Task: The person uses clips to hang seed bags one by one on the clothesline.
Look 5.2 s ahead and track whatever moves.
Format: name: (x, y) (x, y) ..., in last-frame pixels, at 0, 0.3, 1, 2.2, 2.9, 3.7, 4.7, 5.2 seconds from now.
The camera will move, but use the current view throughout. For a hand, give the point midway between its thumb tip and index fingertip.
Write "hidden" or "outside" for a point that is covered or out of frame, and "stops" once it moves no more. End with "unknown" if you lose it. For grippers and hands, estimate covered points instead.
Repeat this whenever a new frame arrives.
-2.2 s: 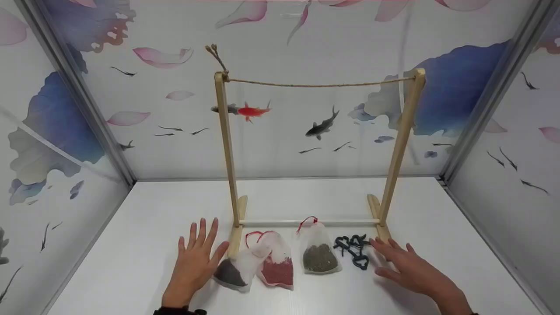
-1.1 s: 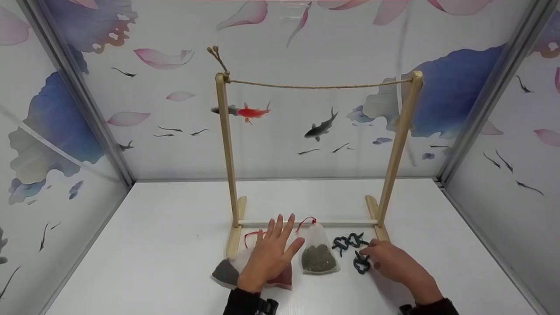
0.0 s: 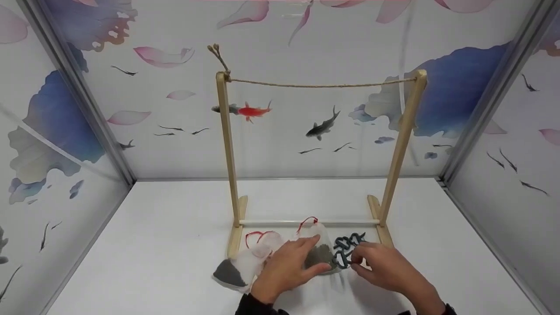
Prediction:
dark green plastic clip: (344, 258) (332, 259) (326, 259) (327, 253) (327, 252) (329, 252) (342, 243) (349, 238)
left hand: (328, 251) (335, 259) (333, 261) (331, 253) (331, 252) (333, 253) (311, 236) (313, 229)
right hand: (355, 266) (346, 267) (342, 268) (339, 251) (340, 252) (341, 251) (353, 247) (360, 240)

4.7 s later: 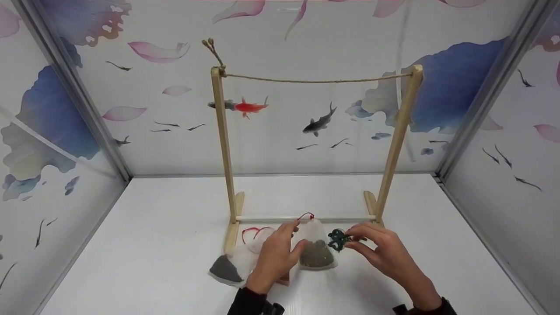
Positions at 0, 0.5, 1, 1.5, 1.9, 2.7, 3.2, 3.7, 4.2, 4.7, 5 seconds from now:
mesh bag of green seeds: (317, 249) (317, 249) (320, 248) (321, 248) (322, 248) (339, 228) (348, 176) (357, 146) (358, 138) (362, 135) (363, 137)
dark green plastic clip: (338, 238) (344, 233) (345, 232) (345, 233) (349, 231) (371, 205) (387, 151) (392, 100) (379, 88) (375, 95) (374, 96)
left hand: (308, 231) (309, 224) (313, 234) (313, 231) (317, 230) (339, 212) (349, 157) (358, 122) (361, 111) (368, 106) (370, 105)
right hand: (349, 242) (355, 235) (358, 234) (357, 235) (360, 233) (384, 206) (402, 154) (409, 103) (395, 83) (390, 91) (385, 91)

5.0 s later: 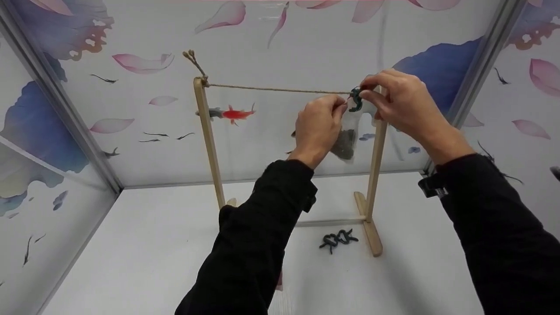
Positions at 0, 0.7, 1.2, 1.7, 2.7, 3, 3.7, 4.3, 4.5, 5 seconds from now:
dark green plastic clip: (347, 236) (347, 236) (347, 236) (347, 236) (349, 237) (350, 238) (347, 239) (334, 241) (328, 242) (324, 239)
left hand: (350, 108) (349, 117) (341, 134) (327, 177) (336, 238) (338, 247) (336, 251) (332, 242) (334, 244) (329, 240)
right hand: (364, 94) (358, 102) (360, 131) (351, 196) (351, 239) (352, 241) (356, 243) (344, 239) (340, 241) (333, 237)

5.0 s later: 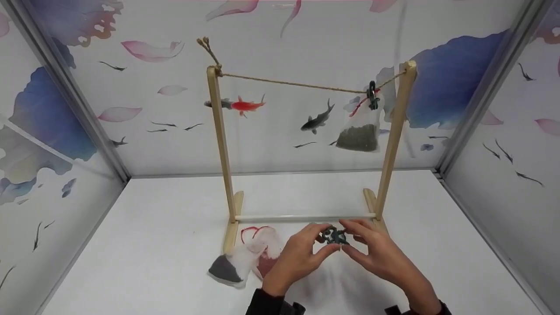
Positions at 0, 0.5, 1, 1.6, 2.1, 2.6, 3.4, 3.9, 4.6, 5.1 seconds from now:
mesh bag of dark gray seeds: (229, 266) (229, 266) (229, 266) (229, 266) (229, 266) (229, 266) (229, 266) (229, 266) (218, 269) (217, 270)
dark green plastic clip: (336, 236) (331, 230) (332, 228) (332, 228) (332, 228) (332, 226) (337, 225) (337, 225) (336, 226) (334, 229)
left hand: (340, 236) (336, 230) (336, 229) (335, 229) (335, 229) (336, 229) (302, 218) (272, 227) (269, 239) (270, 244)

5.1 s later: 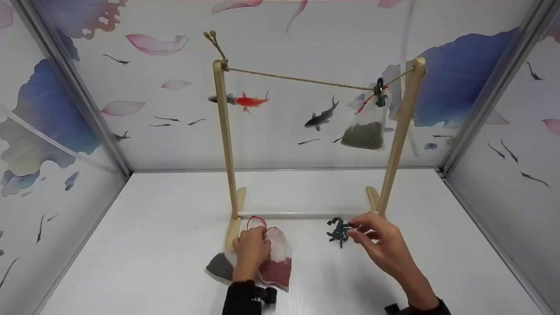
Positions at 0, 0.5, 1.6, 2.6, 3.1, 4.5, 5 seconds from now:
mesh bag of red seeds: (277, 264) (278, 263) (280, 247) (285, 229) (294, 228) (316, 152) (312, 142)
mesh bag of dark gray seeds: (220, 265) (221, 265) (226, 262) (244, 258) stops
dark green plastic clip: (339, 227) (339, 226) (340, 225) (341, 223) (341, 224) (338, 81) (333, 86)
left hand: (272, 240) (275, 236) (276, 220) (281, 208) (296, 211) (323, 127) (320, 114)
right hand: (352, 229) (353, 229) (353, 229) (356, 229) (355, 229) (355, 75) (344, 79)

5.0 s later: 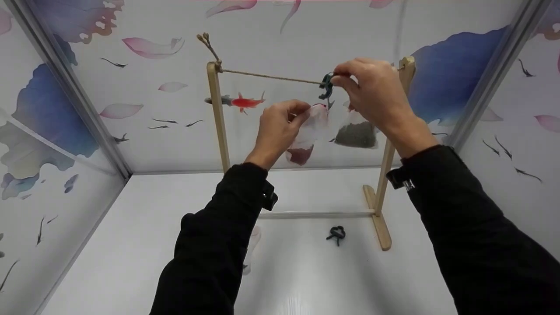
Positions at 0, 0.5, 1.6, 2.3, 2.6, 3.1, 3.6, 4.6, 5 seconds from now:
mesh bag of red seeds: (305, 141) (307, 137) (315, 131) stops
dark green plastic clip: (326, 86) (321, 96) (323, 92) stops
dark green plastic clip: (337, 234) (337, 234) (337, 234) (337, 234) (337, 234) (337, 234) (337, 232) (333, 236) (316, 248)
left hand: (314, 114) (318, 106) (312, 117) (308, 138) (305, 160) (310, 206) (317, 232) (315, 246) (316, 241)
right hand: (336, 79) (329, 91) (332, 104) (332, 165) (336, 199) (334, 231) (341, 232) (345, 242) (329, 249)

